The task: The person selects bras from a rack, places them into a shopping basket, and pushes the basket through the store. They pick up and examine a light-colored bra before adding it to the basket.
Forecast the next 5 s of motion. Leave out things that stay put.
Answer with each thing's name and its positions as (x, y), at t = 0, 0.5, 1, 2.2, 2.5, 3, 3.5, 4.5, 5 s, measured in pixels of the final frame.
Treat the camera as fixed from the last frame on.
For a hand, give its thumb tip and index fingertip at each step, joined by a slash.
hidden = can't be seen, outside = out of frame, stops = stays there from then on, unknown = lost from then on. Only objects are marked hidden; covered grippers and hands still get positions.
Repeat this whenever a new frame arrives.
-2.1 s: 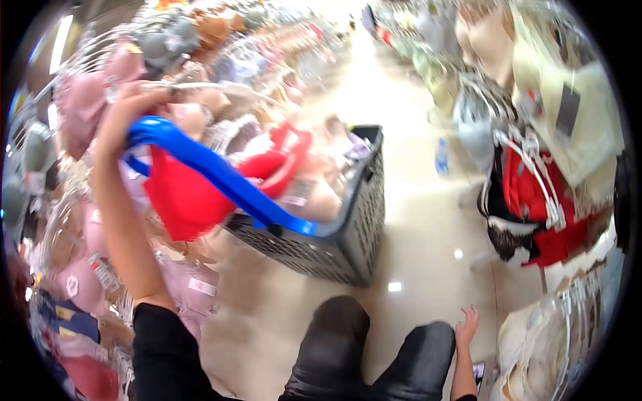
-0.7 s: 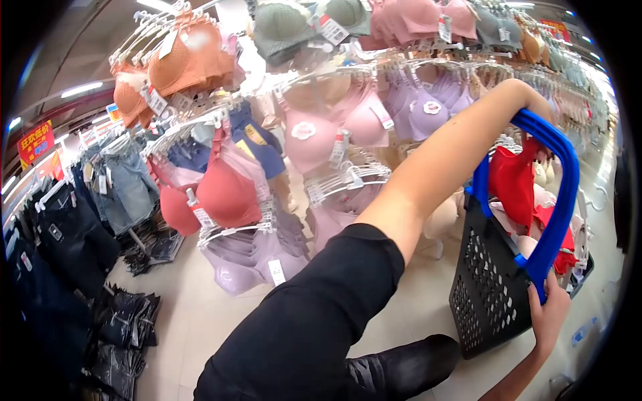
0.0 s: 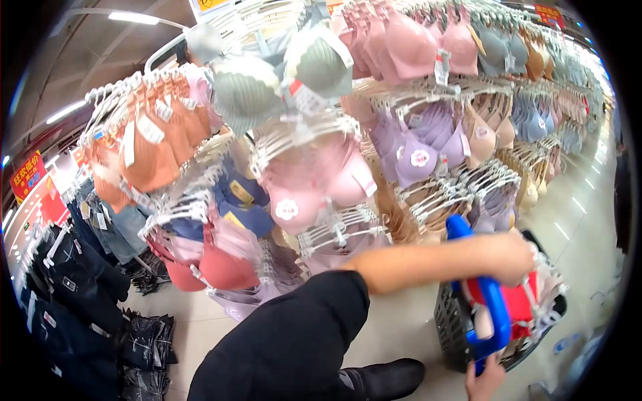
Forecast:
black shopping basket with blue handle: (497, 306) (514, 267) (520, 254) (517, 246) (518, 237) (533, 225) (581, 201) (607, 188) (612, 199)
red bra on white hanger: (507, 303) (512, 301) (551, 296) hidden hidden hidden hidden hidden hidden
left hand: (511, 281)/(509, 271) (528, 277)/(526, 270) (529, 273)/(516, 277) (486, 252)/(474, 253) (493, 242)/(482, 238) (526, 224)/(517, 226) (571, 207)/(557, 207) (601, 170)/(593, 173) (602, 161)/(598, 161)
right hand: (472, 362)/(491, 350) (541, 314)/(533, 307) (604, 199)/(597, 197) (486, 266)/(493, 273) (487, 269)/(499, 271) (528, 265)/(537, 258) (569, 225)/(574, 227) (598, 187)/(601, 195) (596, 164)/(599, 173)

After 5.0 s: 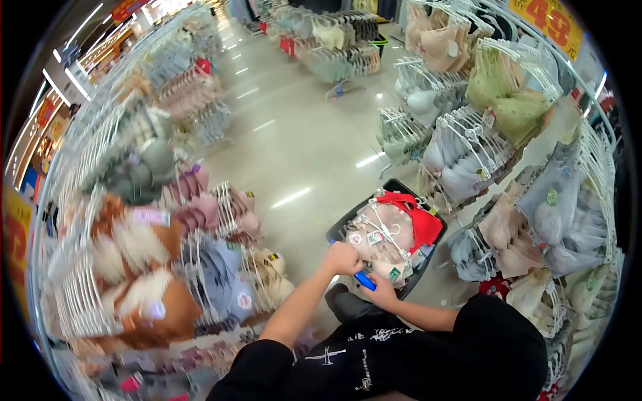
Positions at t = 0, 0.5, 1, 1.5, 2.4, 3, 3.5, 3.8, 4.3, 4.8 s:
black shopping basket with blue handle: (386, 239) (394, 215) (394, 217) (404, 231) (388, 264) stops
left hand: (358, 261)/(349, 262) (348, 218)/(339, 215) (352, 182)/(347, 179) (381, 173)/(385, 175) (387, 206)/(389, 209) (384, 184)/(384, 185) (388, 192)/(387, 192) (388, 190)/(387, 190) (387, 190)/(386, 190) (386, 179)/(388, 179)
right hand: (361, 288)/(368, 283) (338, 239)/(343, 238) (331, 200)/(339, 207) (364, 174)/(369, 184) (392, 206)/(390, 206) (379, 219)/(377, 222) (381, 223)/(381, 225) (380, 220)/(379, 223) (380, 218)/(378, 221) (381, 193)/(381, 197)

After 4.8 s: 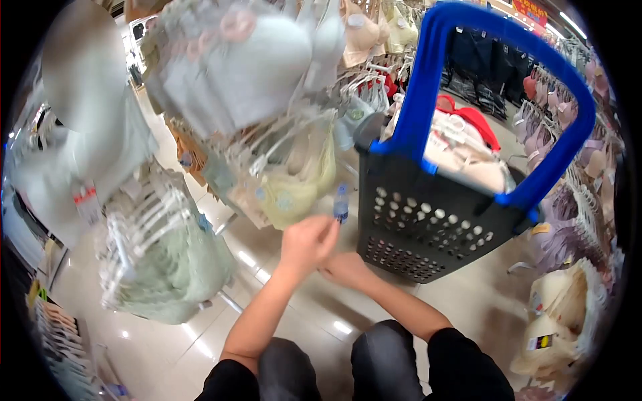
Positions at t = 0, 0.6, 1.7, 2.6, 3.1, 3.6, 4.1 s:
black shopping basket with blue handle: (441, 195) (469, 115) (461, 135) (461, 135) (453, 141) (450, 154) (454, 146)
red bra on white hanger: (469, 118) (469, 118) (480, 98) (454, 140) (461, 137) (464, 154) (418, 215)
left hand: (337, 226)/(330, 227) (496, 29)/(488, 33) (469, 45)/(467, 48) (467, 104)/(465, 100) (472, 98)/(472, 99) (474, 114)/(473, 115) (447, 87)/(442, 86)
right hand: (325, 270)/(332, 269) (520, 26)/(539, 56) (495, 72)/(499, 79) (471, 112)/(475, 109) (501, 128)/(505, 133) (501, 138)/(506, 142) (501, 129)/(506, 135)

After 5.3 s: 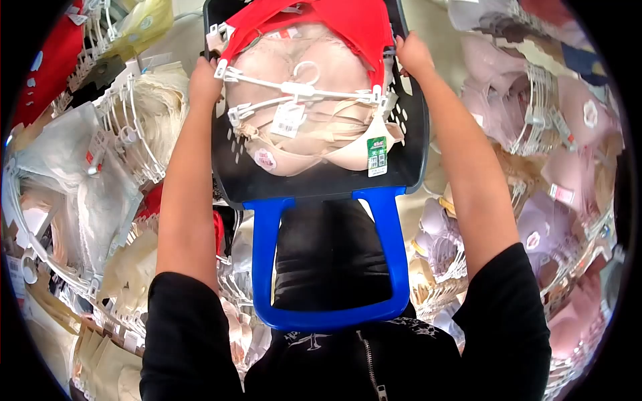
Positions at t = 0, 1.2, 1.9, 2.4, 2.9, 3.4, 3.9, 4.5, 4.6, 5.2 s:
black shopping basket with blue handle: (317, 105) outside hidden hidden hidden hidden hidden hidden hidden hidden
left hand: (217, 57)/(210, 70) outside unknown
right hand: (396, 35)/(407, 45) outside unknown

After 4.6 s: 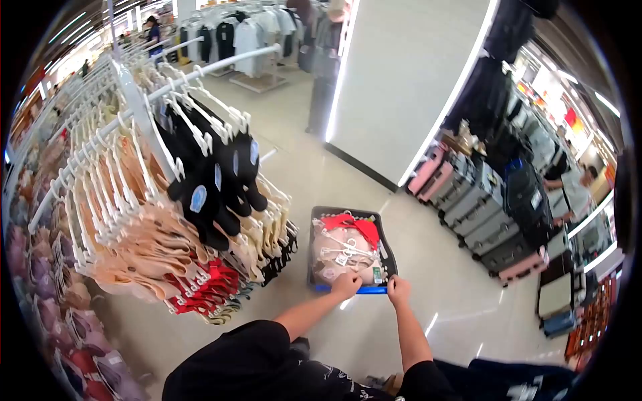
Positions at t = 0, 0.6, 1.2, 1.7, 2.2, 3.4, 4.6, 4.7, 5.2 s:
black shopping basket with blue handle: (351, 251) (335, 209) (322, 185) (301, 166) (281, 147) (250, 121) (219, 111) (217, 110) (209, 104)
left hand: (360, 279)/(358, 281) (341, 225)/(340, 228) (334, 198)/(330, 204) (315, 174)/(313, 180) (295, 149)/(293, 155) (253, 125)/(252, 130) (223, 109)/(223, 113) (221, 108)/(221, 112) (210, 106)/(209, 109)
right hand: (392, 280)/(391, 282) (368, 223)/(368, 225) (345, 192)/(347, 193) (325, 168)/(327, 168) (303, 144)/(305, 145) (259, 119)/(262, 120) (229, 106)/(230, 106) (226, 104)/(228, 105) (214, 101)/(216, 101)

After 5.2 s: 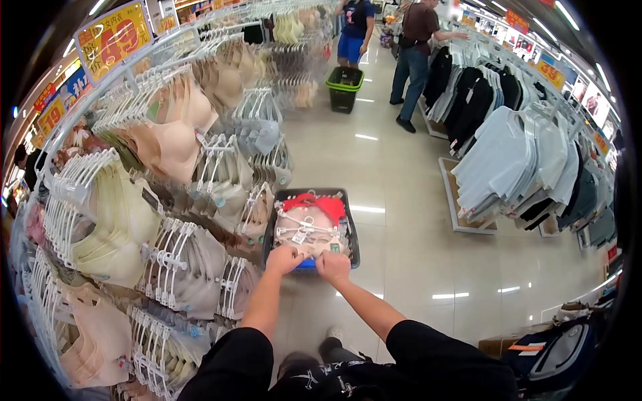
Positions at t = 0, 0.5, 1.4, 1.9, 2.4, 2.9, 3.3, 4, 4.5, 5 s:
black shopping basket with blue handle: (311, 229) (309, 205) (307, 164) (311, 165) stops
left hand: (302, 256)/(295, 258) (297, 222)/(291, 224) (305, 166)/(302, 169) (293, 260)/(292, 256) (311, 304)/(320, 308) (295, 290)/(303, 293) (294, 288)/(300, 291) (306, 305)/(312, 306) (300, 310)/(303, 310) (304, 305)/(304, 308)
right hand: (321, 255)/(325, 259) (317, 226)/(320, 228) (324, 175)/(327, 177) (330, 174)/(329, 171) (316, 198)/(311, 194) (316, 199)/(311, 196) (320, 201)/(317, 199) (331, 210)/(329, 208) (337, 213)/(336, 211) (344, 214)/(343, 212)

